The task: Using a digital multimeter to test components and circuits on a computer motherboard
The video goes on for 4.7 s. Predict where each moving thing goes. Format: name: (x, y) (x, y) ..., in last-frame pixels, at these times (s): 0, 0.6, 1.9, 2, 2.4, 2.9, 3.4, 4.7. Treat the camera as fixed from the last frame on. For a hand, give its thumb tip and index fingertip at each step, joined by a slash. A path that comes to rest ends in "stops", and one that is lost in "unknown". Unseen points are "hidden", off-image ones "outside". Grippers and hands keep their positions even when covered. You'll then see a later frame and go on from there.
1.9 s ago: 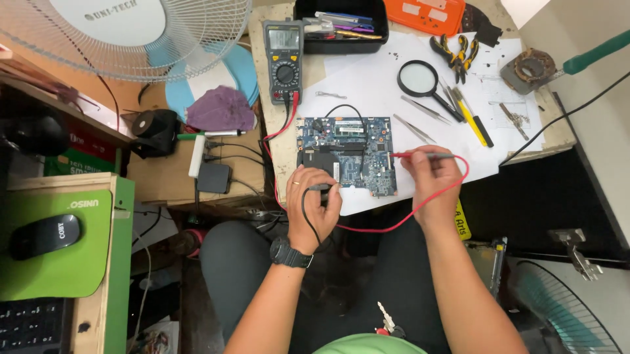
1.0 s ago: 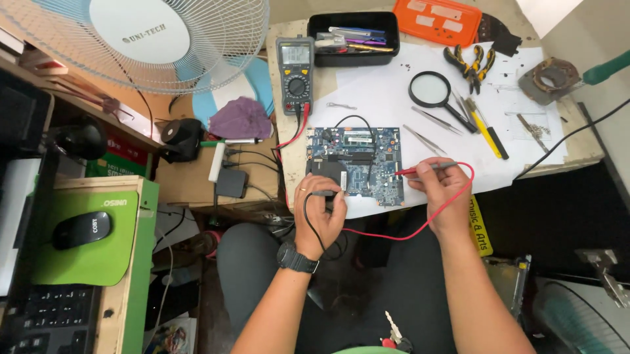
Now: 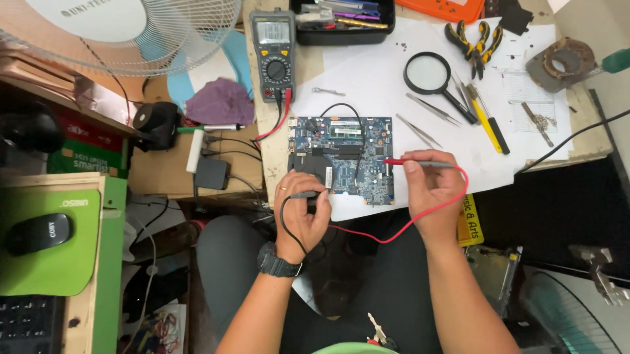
red multimeter probe: (417, 162) (410, 163) (407, 163) (406, 163) (402, 164) stops
right hand: (408, 158)/(413, 157) (402, 162)/(407, 159) (400, 159)/(407, 158) (399, 159)/(405, 157) (394, 162)/(398, 160) (390, 166)/(397, 164) stops

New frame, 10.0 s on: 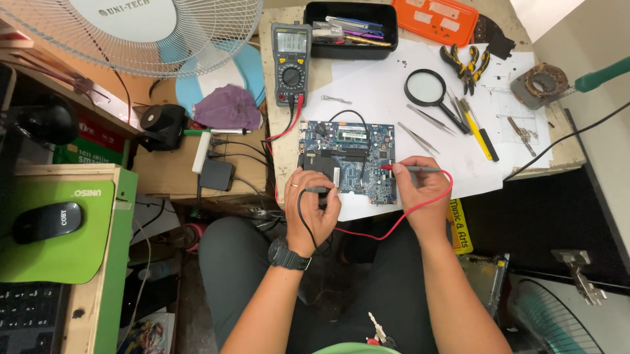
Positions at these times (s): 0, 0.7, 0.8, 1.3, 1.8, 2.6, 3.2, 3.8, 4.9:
red multimeter probe: (409, 168) (409, 170) (409, 171) (412, 167) (361, 148) (346, 146) (347, 146) (347, 146) (368, 181)
right hand: (397, 166)/(402, 166) (397, 168)/(403, 168) (397, 169)/(403, 168) (404, 165)/(406, 165) (351, 150)/(354, 145) (341, 148)/(341, 141) (341, 148)/(341, 141) (342, 148)/(342, 141) (360, 184)/(362, 180)

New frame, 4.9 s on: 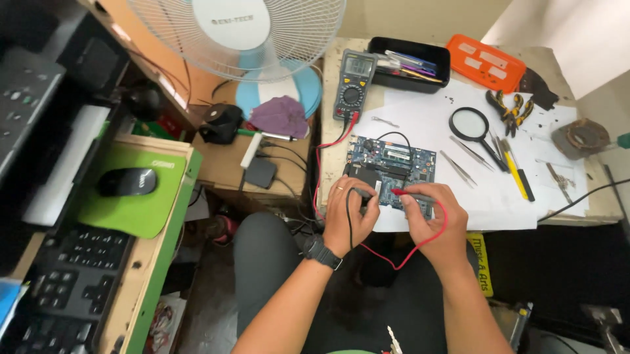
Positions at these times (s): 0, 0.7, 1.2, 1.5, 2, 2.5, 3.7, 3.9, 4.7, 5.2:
red multimeter probe: (412, 195) (420, 193) (415, 171) (411, 149) (398, 149) (390, 152) (387, 153) (388, 153) (390, 151) (393, 150)
right hand: (404, 197)/(406, 193) (413, 195)/(416, 192) (408, 173)/(411, 169) (405, 152)/(404, 147) (392, 153)/(392, 148) (384, 156)/(382, 150) (382, 157)/(379, 151) (382, 157)/(379, 150) (385, 154)/(386, 148) (387, 152)/(386, 146)

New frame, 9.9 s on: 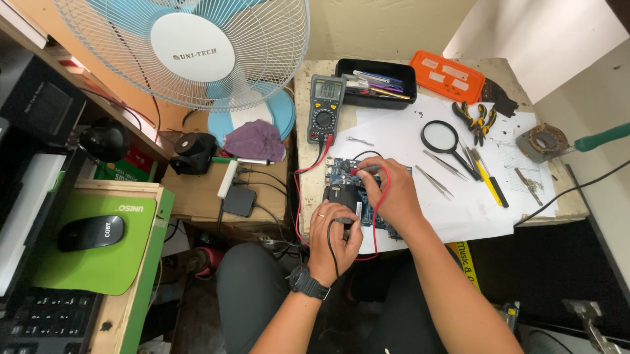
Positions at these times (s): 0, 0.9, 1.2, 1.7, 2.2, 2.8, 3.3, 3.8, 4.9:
red multimeter probe: (365, 170) (355, 175) (352, 176) (351, 176) (352, 175) (351, 172) (371, 139) (353, 137) (352, 139)
right hand: (361, 173)/(359, 169) (352, 179)/(346, 170) (348, 180)/(343, 169) (347, 179)/(341, 172) (348, 178)/(341, 172) (346, 175)/(340, 170) (367, 138)/(365, 136) (348, 138)/(349, 133) (348, 142)/(351, 137)

